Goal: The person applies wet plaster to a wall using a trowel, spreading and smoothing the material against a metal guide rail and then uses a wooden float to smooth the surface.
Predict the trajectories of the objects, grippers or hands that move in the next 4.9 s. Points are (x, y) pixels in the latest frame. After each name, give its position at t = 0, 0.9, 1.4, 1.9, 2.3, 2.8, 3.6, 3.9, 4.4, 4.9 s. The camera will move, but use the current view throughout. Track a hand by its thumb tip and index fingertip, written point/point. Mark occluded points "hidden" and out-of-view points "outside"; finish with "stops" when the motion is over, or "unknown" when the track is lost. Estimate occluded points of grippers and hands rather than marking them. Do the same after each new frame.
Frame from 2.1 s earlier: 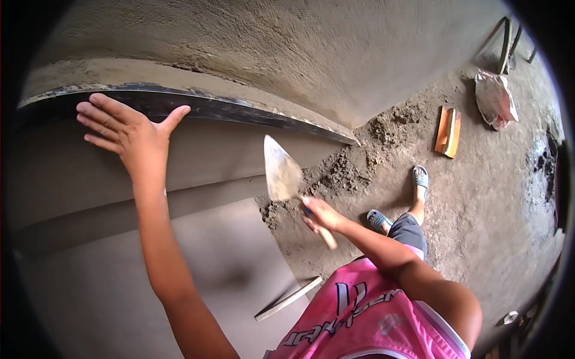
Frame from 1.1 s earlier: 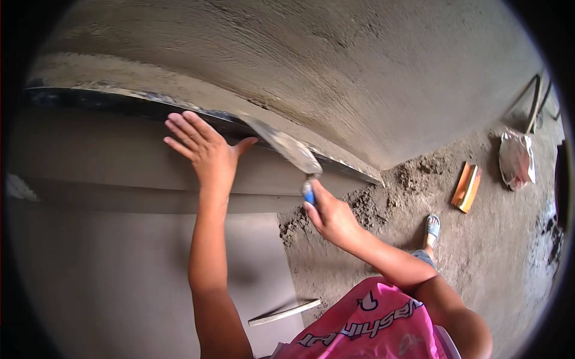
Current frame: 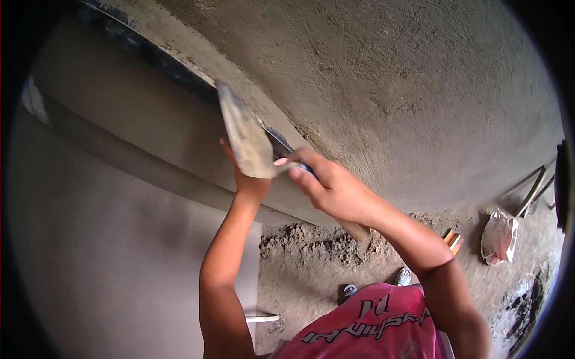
pointed steel trowel with wooden handle: (264, 160) (288, 165) (271, 144) (263, 147) (276, 172) (314, 183) (296, 188) (304, 176) (339, 170) (324, 36)
left hand: (278, 159)/(256, 133) (273, 148)/(250, 122) (278, 153)/(259, 125) (285, 156)/(262, 123) (278, 154)/(256, 125) (281, 150)/(249, 119) (278, 150)/(243, 123) (282, 152)/(246, 121) (294, 161)/(254, 123) (300, 158)/(265, 116)
right hand: (296, 171)/(291, 166) (308, 180)/(305, 173) (295, 156)/(294, 150) (289, 158)/(286, 151) (300, 185)/(298, 177) (330, 196)/(328, 192) (318, 202)/(318, 202) (322, 186)/(320, 183) (363, 184)/(363, 188) (353, 76)/(368, 68)

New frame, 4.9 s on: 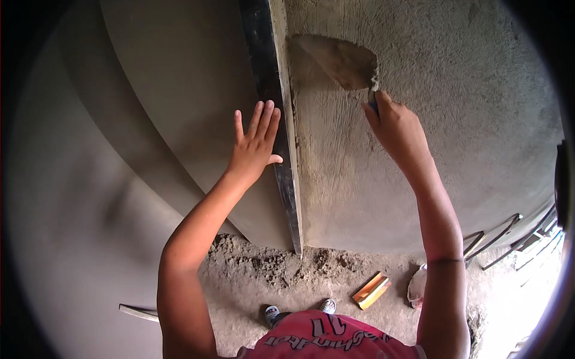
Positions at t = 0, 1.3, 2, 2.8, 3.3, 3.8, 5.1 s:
pointed steel trowel with wooden handle: (361, 72) (274, 84) (274, 86) (284, 97) (279, 81) (278, 72) (286, 152)
left hand: (280, 162)/(274, 110) (266, 107)/(265, 54) (256, 106)/(258, 51) (264, 104)/(263, 42) (260, 110)/(264, 55) (258, 106)/(258, 52) (267, 100)/(262, 39)
right hand: (368, 109)/(379, 108) (300, 99)/(289, 110) (297, 97)/(287, 116) (301, 107)/(290, 124) (297, 88)/(287, 107) (292, 84)/(285, 95) (305, 160)/(294, 172)

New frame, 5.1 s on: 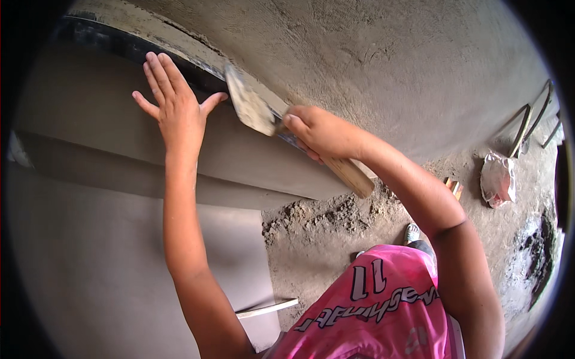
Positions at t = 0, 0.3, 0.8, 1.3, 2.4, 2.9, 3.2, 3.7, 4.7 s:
pointed steel trowel with wooden handle: (266, 122) (252, 113) (314, 160) (152, 54) (138, 43) (228, 86) (134, 40) (214, 75) (144, 50)
left hand: (220, 88)/(163, 55) (217, 89)/(163, 56) (227, 93)/(162, 57) (229, 99)/(176, 64) (231, 97)/(167, 59) (227, 96)/(168, 59) (232, 98)/(168, 59) (231, 95)/(170, 59) (229, 100)/(170, 62)
right hand: (287, 120)/(289, 134) (274, 111)/(275, 123) (329, 161)/(329, 170) (172, 42)/(181, 58) (153, 25)/(168, 46) (247, 75)/(251, 97) (145, 26)/(162, 43) (228, 62)/(232, 82) (156, 40)/(167, 53)

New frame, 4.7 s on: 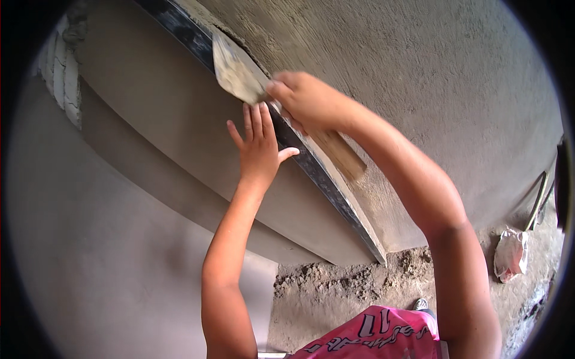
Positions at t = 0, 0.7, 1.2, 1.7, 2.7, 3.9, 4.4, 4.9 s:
pointed steel trowel with wooden handle: (257, 92) (279, 104) (347, 200) outside (382, 137) (311, 98) (222, 36) (242, 61)
right hand: (271, 89)/(271, 101) (295, 100)/(289, 115) (361, 198)/(360, 210) outside (409, 157)/(396, 143) (351, 124)/(354, 120) (244, 34)/(236, 37) (260, 62)/(258, 71)

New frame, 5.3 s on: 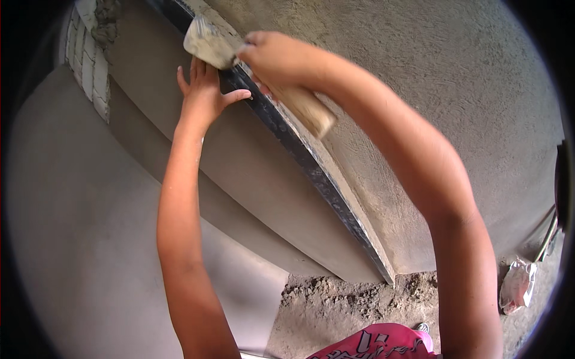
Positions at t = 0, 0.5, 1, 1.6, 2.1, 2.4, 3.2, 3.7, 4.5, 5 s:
pointed steel trowel with wooden handle: (230, 54) (244, 63) (222, 39) (242, 62) (243, 42) (216, 34) (274, 80) outside (338, 44) (424, 262)
right hand: (239, 56)/(244, 63) (253, 57)/(255, 76) (226, 40)/(232, 51) (244, 52)/(247, 69) (249, 39)/(248, 54) (225, 27)/(226, 43) (280, 73)/(280, 91) outside (366, 51)/(365, 37) (429, 273)/(434, 275)

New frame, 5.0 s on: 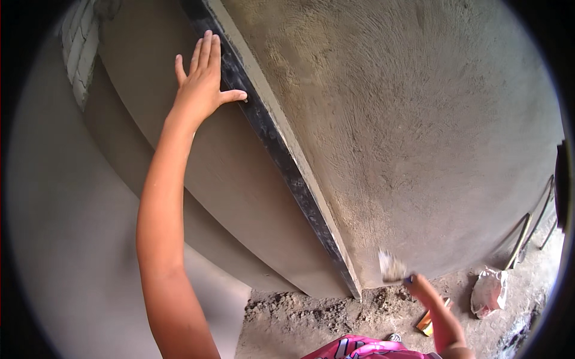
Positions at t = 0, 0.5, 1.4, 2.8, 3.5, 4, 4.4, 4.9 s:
pointed steel trowel with wooden handle: (397, 273) (374, 240) outside (241, 0) outside (287, 14) (359, 232) (347, 176)
left hand: (242, 95)/(216, 37) (240, 97)/(211, 35) (226, 104)/(205, 46) unknown
right hand: (403, 283)/(407, 285) (384, 278)/(385, 271) (256, 11)/(242, 25) (267, 11)/(256, 21) outside (328, 38)/(309, 42) (369, 256)/(375, 247) (360, 206)/(366, 196)

